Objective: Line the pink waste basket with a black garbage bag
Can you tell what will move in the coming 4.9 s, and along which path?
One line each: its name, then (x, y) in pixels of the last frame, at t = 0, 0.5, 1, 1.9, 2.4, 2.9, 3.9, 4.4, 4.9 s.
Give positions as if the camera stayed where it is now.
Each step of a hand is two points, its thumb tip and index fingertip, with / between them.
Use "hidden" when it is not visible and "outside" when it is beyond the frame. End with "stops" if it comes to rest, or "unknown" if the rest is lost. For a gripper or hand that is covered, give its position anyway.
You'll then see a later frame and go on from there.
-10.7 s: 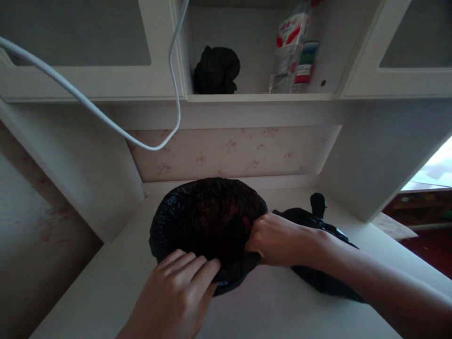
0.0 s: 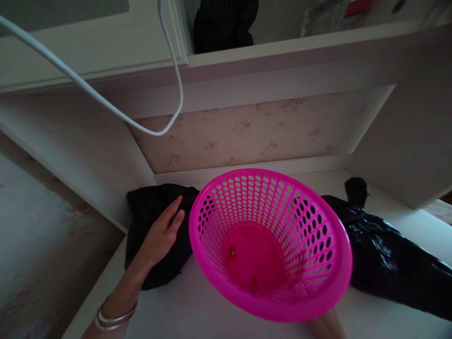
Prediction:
black garbage bag: (381, 254) (381, 254) (382, 250) (450, 226) (373, 204) (269, 174) (256, 232) (269, 246) (261, 252)
right hand: (297, 288)/(289, 295) (294, 283)/(287, 295) (357, 240)/(384, 220) outside unknown

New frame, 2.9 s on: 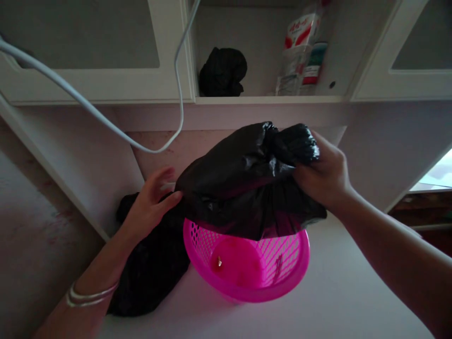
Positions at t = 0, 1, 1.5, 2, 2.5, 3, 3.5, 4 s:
black garbage bag: (251, 186) (241, 234) (250, 246) (245, 255) (248, 240) (245, 244) (242, 236) (244, 239)
left hand: (182, 192)/(176, 173) (209, 241)/(224, 242) (239, 239)/(226, 249) (221, 255)/(213, 264) (220, 223)/(219, 232) (216, 220)/(214, 228) (203, 216)/(201, 220) (217, 217)/(214, 213)
right hand: (289, 158)/(285, 159) (251, 206)/(237, 213) (284, 252)/(253, 238) (252, 240)/(235, 241) (261, 197)/(256, 202) (249, 221)/(235, 214) (261, 202)/(257, 201) (256, 208)/(249, 206)

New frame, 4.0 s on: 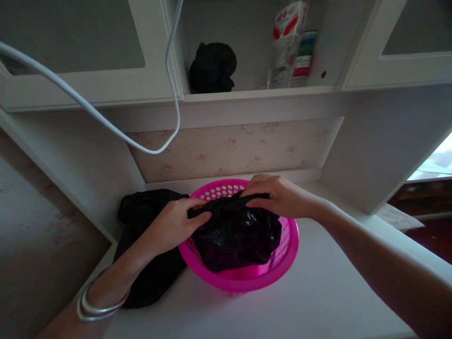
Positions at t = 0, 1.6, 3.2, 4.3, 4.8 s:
black garbage bag: (236, 232) (253, 227) (232, 212) (237, 213) (235, 222)
right hand: (247, 202)/(241, 200) (321, 219)/(309, 205) (259, 203)/(246, 166) (247, 193)/(238, 168) (254, 176)/(242, 196)

